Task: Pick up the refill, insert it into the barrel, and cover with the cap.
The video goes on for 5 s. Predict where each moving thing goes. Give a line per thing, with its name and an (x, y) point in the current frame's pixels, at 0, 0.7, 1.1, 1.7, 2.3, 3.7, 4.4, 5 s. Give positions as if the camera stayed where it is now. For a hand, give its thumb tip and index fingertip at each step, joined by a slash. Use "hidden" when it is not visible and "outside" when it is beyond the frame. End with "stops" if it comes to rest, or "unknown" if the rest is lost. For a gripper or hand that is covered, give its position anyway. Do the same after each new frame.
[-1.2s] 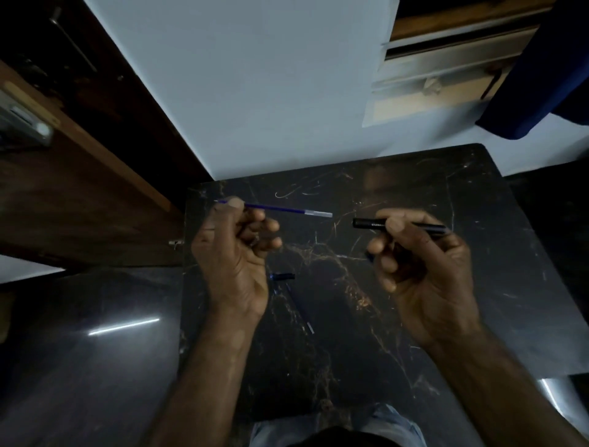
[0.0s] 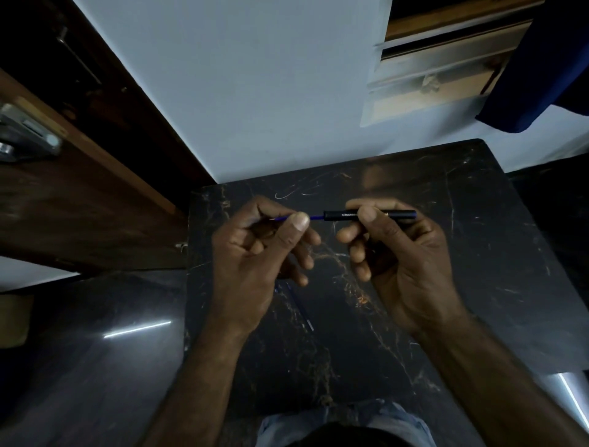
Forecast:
blue ink refill: (318, 218) (349, 246) (351, 252) (358, 189) (360, 197) hidden hidden hidden
black pen barrel: (370, 215) (381, 235) (382, 240) (405, 191) (418, 198) (363, 206) (327, 203) (351, 183)
blue-tipped pen grip section: (269, 279) (269, 279) (265, 280) (240, 172) (302, 181) (263, 193) (223, 195) (280, 148)
left hand: (298, 218)/(298, 224) (276, 285)/(265, 290) (276, 283)/(270, 290) (279, 199)/(268, 183) (314, 203)/(306, 186) (293, 213)/(298, 192) (262, 214)/(262, 197) (292, 187)/(288, 175)
right hand: (363, 216)/(349, 209) (382, 222)/(385, 253) (384, 228)/(373, 251) (406, 179)/(380, 188) (421, 186)/(390, 200) (356, 184)/(350, 232) (333, 202)/(332, 196) (365, 170)/(347, 177)

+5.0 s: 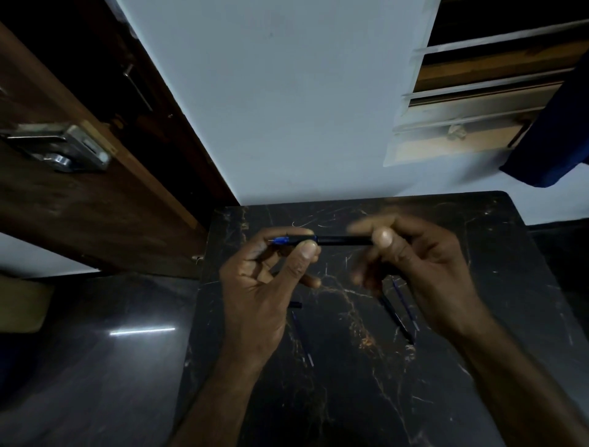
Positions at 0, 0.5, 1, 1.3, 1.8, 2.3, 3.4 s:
black pen barrel: (361, 241) (354, 241) (344, 236) (379, 259) (379, 281) (377, 243) (275, 335)
blue-tipped pen grip section: (293, 241) (291, 242) (283, 240) (338, 244) (336, 269) (314, 243) hidden
black pen cap: (294, 305) (294, 305) (294, 305) (291, 302) (287, 299) (283, 247) (267, 301)
left hand: (305, 240)/(304, 227) (300, 245)/(303, 235) (296, 241)/(296, 233) (295, 289)/(297, 284) (288, 299)/(291, 292) (276, 257)/(285, 242) (269, 300)/(266, 308)
right hand: (375, 232)/(358, 233) (353, 243)/(347, 234) (342, 229)/(344, 243) (375, 259)/(374, 263) (371, 282)/(372, 275) (376, 241)/(373, 236) (301, 360)/(312, 337)

